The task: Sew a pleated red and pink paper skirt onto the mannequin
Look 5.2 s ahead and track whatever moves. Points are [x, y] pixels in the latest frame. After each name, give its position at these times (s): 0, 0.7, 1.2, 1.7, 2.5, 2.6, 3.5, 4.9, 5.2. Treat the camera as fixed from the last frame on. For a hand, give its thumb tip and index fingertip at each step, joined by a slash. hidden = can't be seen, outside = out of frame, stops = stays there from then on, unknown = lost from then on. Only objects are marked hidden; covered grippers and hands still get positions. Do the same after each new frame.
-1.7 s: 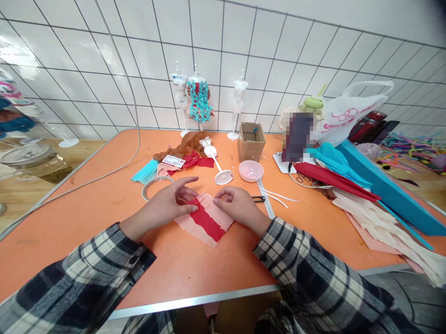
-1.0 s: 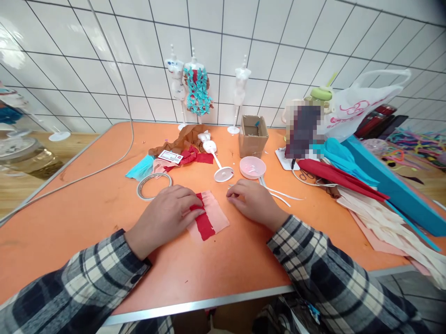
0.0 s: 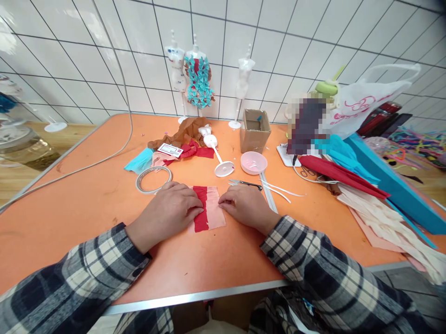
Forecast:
red and pink pleated paper: [203, 209] [204, 208] [203, 204] [202, 204] [208, 197] [208, 198] [203, 204] [209, 203] [210, 199]
left hand: [201, 208]/[200, 211] [201, 210]/[202, 211] [194, 205]/[193, 211] [190, 203]/[187, 202] [212, 213]/[215, 211] [211, 213]/[216, 211] [195, 202]/[195, 202] [205, 213]/[211, 210] [209, 213]/[215, 210]
right hand: [221, 205]/[220, 204] [223, 205]/[222, 209] [226, 203]/[225, 209] [225, 203]/[224, 203] [222, 203]/[228, 203] [226, 200]/[230, 201] [230, 210]/[220, 208] [230, 209]/[218, 204] [231, 203]/[218, 203]

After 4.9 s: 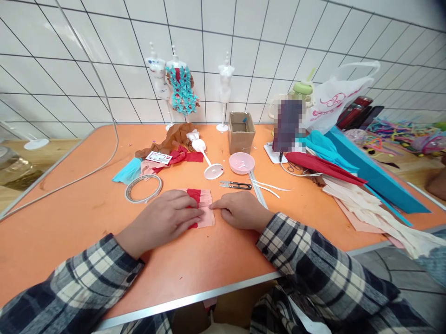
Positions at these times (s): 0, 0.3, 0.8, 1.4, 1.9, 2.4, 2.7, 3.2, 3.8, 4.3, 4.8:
red and pink pleated paper: [201, 206] [201, 201] [192, 202] [190, 200] [188, 204] [191, 206] [190, 206] [188, 204] [181, 195] stops
thin white tape strip: [269, 190] [269, 190] [269, 190] [254, 183] [229, 184] hidden hidden hidden hidden hidden [250, 176]
left hand: [197, 217]/[204, 213] [201, 216]/[208, 212] [189, 204]/[201, 194] [192, 209]/[204, 209] [192, 203]/[200, 195] [188, 202]/[196, 204] [188, 202]/[193, 206] [192, 205]/[193, 208] [193, 204]/[188, 213] [193, 217]/[195, 216] [188, 205]/[189, 195]
right hand: [223, 210]/[210, 207] [223, 204]/[211, 206] [280, 170]/[275, 170] [258, 184]/[262, 189] [234, 188]/[236, 191] [198, 205]/[202, 204] [197, 206]/[199, 204] [197, 205]/[197, 205] [195, 207]/[188, 204] [195, 221]/[189, 223] [254, 185]/[249, 185]

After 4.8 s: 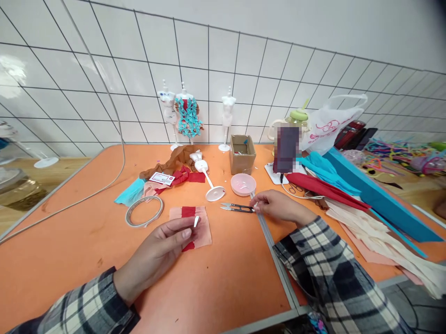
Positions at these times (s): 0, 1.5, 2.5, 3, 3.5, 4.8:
thin white tape strip: [253, 198] [270, 216] stops
small piece of white tape: [197, 222] [213, 221] [204, 232] [199, 226] [201, 234] hidden
left hand: [191, 233]/[192, 220] [195, 252]/[213, 219] [201, 234]/[206, 236] [196, 232]/[203, 235] [199, 239]/[201, 246] [203, 241]/[211, 245]
right hand: [257, 207]/[252, 207] [219, 223]/[219, 226] [207, 233]/[202, 233] [207, 236]/[198, 233] [207, 236]/[203, 237] [255, 146]/[250, 143]

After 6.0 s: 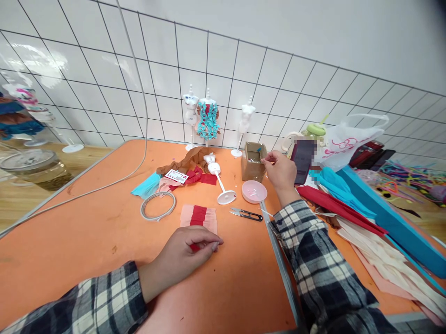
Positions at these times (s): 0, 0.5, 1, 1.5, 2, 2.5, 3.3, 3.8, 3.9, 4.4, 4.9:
red and pink pleated paper: [199, 219] [199, 219] [199, 219] [199, 219] [199, 219] [199, 219] [204, 225] stops
left hand: [215, 243]/[222, 246] [209, 232]/[216, 235] [211, 232]/[217, 234] [212, 232]/[218, 230] [211, 233]/[221, 225] [210, 237]/[217, 238] [209, 233]/[216, 222] [208, 232]/[213, 228] [209, 232]/[213, 230] [211, 232]/[211, 234] [211, 233]/[210, 235]
right hand: [264, 160]/[263, 157] [257, 167]/[250, 158] [218, 228]/[213, 225] [217, 233]/[212, 228] [221, 229]/[215, 227] [215, 231]/[218, 226] [224, 223]/[223, 224] [225, 226]/[218, 224] [224, 226]/[217, 227] stops

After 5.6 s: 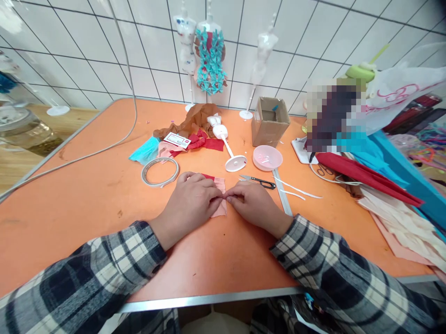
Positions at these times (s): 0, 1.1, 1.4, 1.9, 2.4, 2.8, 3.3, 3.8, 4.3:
red and pink pleated paper: [215, 192] [215, 193] [214, 192] [216, 197] stops
right hand: [230, 197]/[222, 199] [230, 199]/[230, 200] [229, 209]/[232, 214] [229, 211]/[233, 214] [229, 212]/[235, 216] [228, 196]/[225, 196] [231, 197]/[229, 201] [231, 196]/[225, 194] [228, 198]/[225, 197]

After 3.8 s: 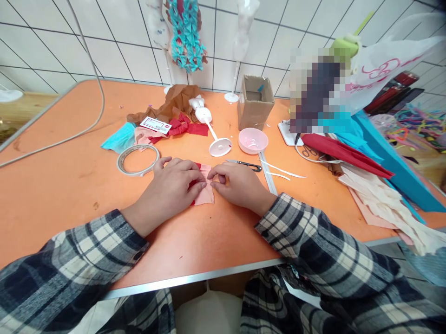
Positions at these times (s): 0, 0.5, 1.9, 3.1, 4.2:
right hand: [216, 181]/[210, 180] [213, 184]/[210, 183] [217, 179]/[217, 178] [219, 185]/[216, 183] [218, 186]/[223, 187]

